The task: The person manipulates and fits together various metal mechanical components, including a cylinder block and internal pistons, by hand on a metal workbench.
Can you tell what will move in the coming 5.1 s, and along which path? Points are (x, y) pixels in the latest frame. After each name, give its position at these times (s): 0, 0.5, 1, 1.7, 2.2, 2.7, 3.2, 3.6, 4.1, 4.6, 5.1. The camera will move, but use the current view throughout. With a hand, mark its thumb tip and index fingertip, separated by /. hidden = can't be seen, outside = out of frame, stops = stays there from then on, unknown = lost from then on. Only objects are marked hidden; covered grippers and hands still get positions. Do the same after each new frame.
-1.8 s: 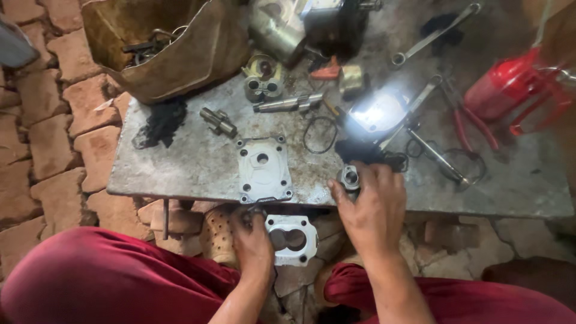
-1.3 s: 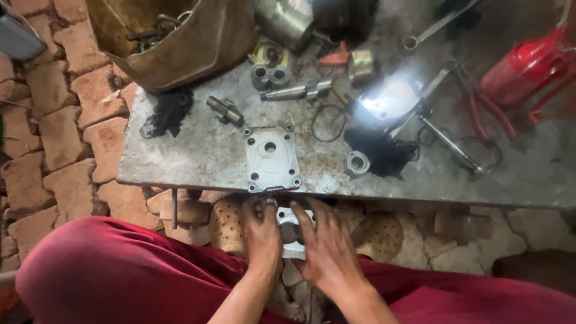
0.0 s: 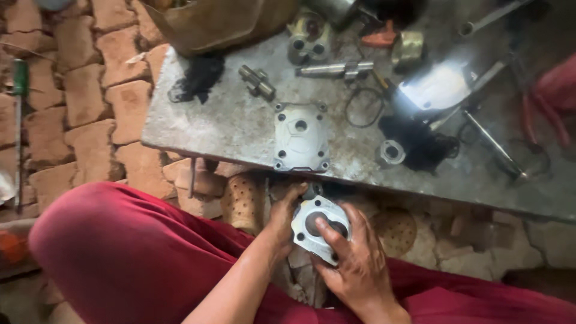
metal pump housing with figure-eight bore: (320, 229) (319, 236) (333, 222) (328, 233) (340, 235) (341, 227) (345, 229) (344, 230) (358, 229) (355, 235) (348, 234)
hammer with dark handle: (311, 191) (303, 198) (307, 209) (314, 224) (330, 228) (335, 219) (346, 222) (347, 223) (358, 221) hidden hidden
long steel engine valve: (495, 144) (495, 144) (495, 144) (495, 144) (495, 144) (494, 131) (500, 212) (410, 224) (519, 198) (527, 129) (483, 124)
left hand: (305, 187)/(314, 193) (298, 193)/(307, 188) (348, 228)/(341, 197) (290, 234)/(291, 212) (333, 251)/(329, 225) (330, 247)/(329, 215) (335, 244)/(330, 216) (338, 246)/(334, 216) (345, 257)/(337, 227) (339, 243)/(337, 226) (336, 244)/(333, 227)
right hand: (314, 258)/(319, 219) (307, 259)/(324, 224) (309, 252)/(318, 229) (317, 262)/(339, 220) (346, 262)/(370, 205) (505, 158)/(511, 150) (508, 202)/(486, 198) (475, 156)/(462, 199) (397, 195)/(401, 225) (495, 144)/(505, 162) (365, 225)/(386, 167)

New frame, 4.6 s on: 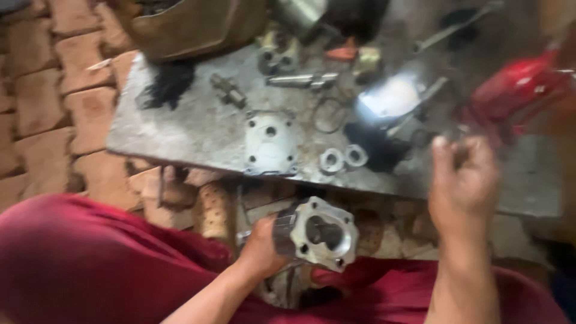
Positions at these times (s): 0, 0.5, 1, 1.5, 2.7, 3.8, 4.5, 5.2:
metal pump housing with figure-eight bore: (319, 234) (311, 233) (302, 237) (440, 184) (426, 168) (448, 196) stops
silver cylindrical bushing: (331, 161) (331, 161) (331, 161) (331, 161) (331, 161) (338, 167) (316, 156) (302, 161)
hammer with dark handle: hidden hidden hidden (302, 242) (309, 228) stops
long steel engine valve: (459, 137) (419, 142) stops
left hand: (304, 243)/(303, 227) (301, 244)/(299, 228) (301, 253)/(293, 224) (312, 250)/(305, 231) (282, 230)/(285, 183) (252, 139)/(242, 111) (259, 152)/(253, 119) (294, 171)/(303, 158)
right hand: (436, 149)/(444, 165) (327, 223)/(346, 169) (313, 272)/(318, 192) (421, 207)/(488, 146) (402, 192)/(437, 138) (343, 200)/(349, 161) (339, 182)/(328, 140) (301, 191)/(315, 148)

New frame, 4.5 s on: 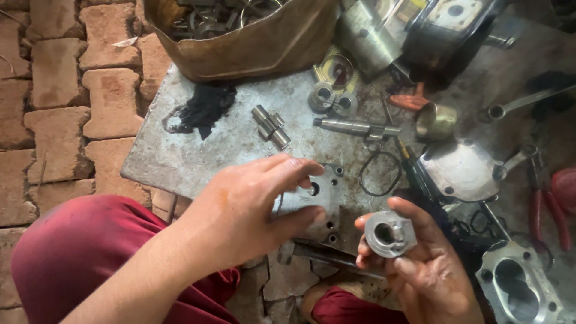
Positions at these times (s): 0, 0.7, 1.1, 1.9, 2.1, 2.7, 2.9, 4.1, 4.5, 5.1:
silver cylindrical bushing: (390, 234) (371, 237) (370, 237) (358, 239) (364, 222) (320, 191) (319, 190) (325, 191) (321, 190) (319, 190)
left hand: (322, 216)/(321, 173) (353, 239)/(361, 216) (351, 234)/(368, 216) (339, 239)/(347, 203) (284, 154)/(282, 147) (281, 180)/(281, 158) (280, 182)/(280, 162) (317, 188)/(310, 184) (291, 174)/(291, 164) (291, 178)/(295, 166)
right hand: (404, 261)/(393, 200) (352, 255)/(383, 215) (349, 257)/(387, 217) (346, 261)/(367, 221) (345, 240)/(370, 207) (305, 207)/(329, 183) (304, 209)/(330, 180) (321, 211)/(331, 172) (317, 206)/(331, 177) (317, 212)/(326, 174)

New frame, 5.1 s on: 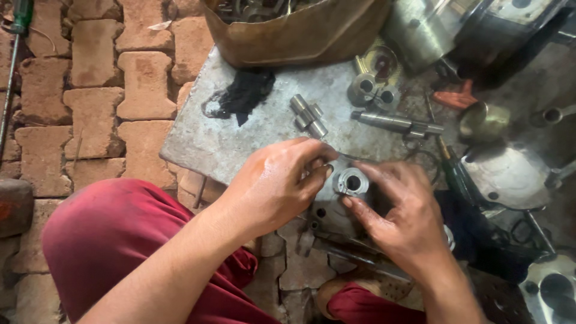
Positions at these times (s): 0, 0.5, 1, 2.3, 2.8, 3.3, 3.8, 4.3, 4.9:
silver cylindrical bushing: (351, 184) (355, 182) (443, 187) (350, 178) (353, 179) (352, 182) (479, 191) (355, 183) (362, 181)
left hand: (326, 170)/(330, 157) (327, 172)/(332, 157) (332, 168)/(334, 153) (333, 201)/(337, 165) (326, 196)/(335, 167) (316, 188)/(329, 165) (316, 172)/(329, 157) (316, 175)/(324, 158) (320, 178)/(325, 158)
right hand: (347, 206)/(359, 168) (349, 204)/(360, 165) (477, 199)/(420, 168) (350, 199)/(359, 160) (351, 200)/(359, 161) (350, 200)/(358, 163) (517, 217)/(453, 182) (358, 198)/(372, 167) (357, 206)/(379, 163)

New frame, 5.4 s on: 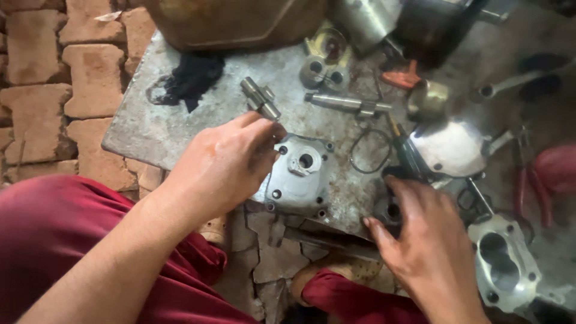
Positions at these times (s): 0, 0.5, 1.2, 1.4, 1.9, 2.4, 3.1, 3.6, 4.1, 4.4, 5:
silver cylindrical bushing: (391, 211) (382, 206) (338, 215) (341, 219) (344, 223) (358, 209) (328, 214) (306, 193) (301, 186) stops
left hand: (273, 156)/(278, 134) (279, 159)/(279, 136) (320, 230)/(336, 189) (319, 236)/(333, 195) (327, 245)/(340, 198) (303, 194)/(314, 165) (302, 233)/(319, 194) (289, 207)/(293, 177) (284, 202)/(285, 173) (280, 199)/(285, 156) (276, 193)/(281, 158)
right hand: (370, 221)/(395, 177) (370, 220)/(387, 185) (328, 238)/(350, 197) (330, 240)/(354, 200) (330, 243)/(356, 206) (362, 234)/(371, 190) (323, 240)/(335, 196) (308, 214)/(316, 174) (301, 208)/(316, 176) (296, 205)/(317, 176) (290, 217)/(323, 145)

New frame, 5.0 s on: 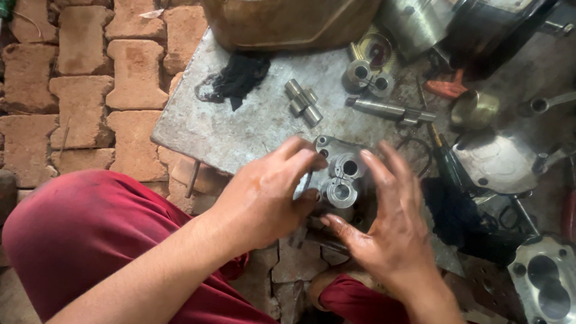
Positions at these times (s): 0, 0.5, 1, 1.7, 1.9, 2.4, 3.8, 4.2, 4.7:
metal pump housing with figure-eight bore: (545, 283) (545, 283) (545, 283) (545, 283) (545, 283) (545, 283) outside outside outside
silver cylindrical bushing: (341, 193) (345, 195) (536, 241) (381, 194) (347, 189) (344, 193) hidden outside outside
silver cylindrical bushing: (348, 168) (349, 171) (484, 200) (374, 165) (347, 164) (345, 168) hidden outside outside
left hand: (314, 198)/(322, 164) (308, 178)/(313, 153) (308, 176)/(309, 148) (316, 162)/(307, 135) (306, 155)/(300, 135) (311, 158)/(306, 138) outside outside (492, 232)/(542, 282)
right hand: (325, 223)/(366, 153) (330, 213)/(352, 158) outside/(477, 176) (366, 217)/(407, 162) (333, 204)/(371, 160) (333, 209)/(368, 161) unknown

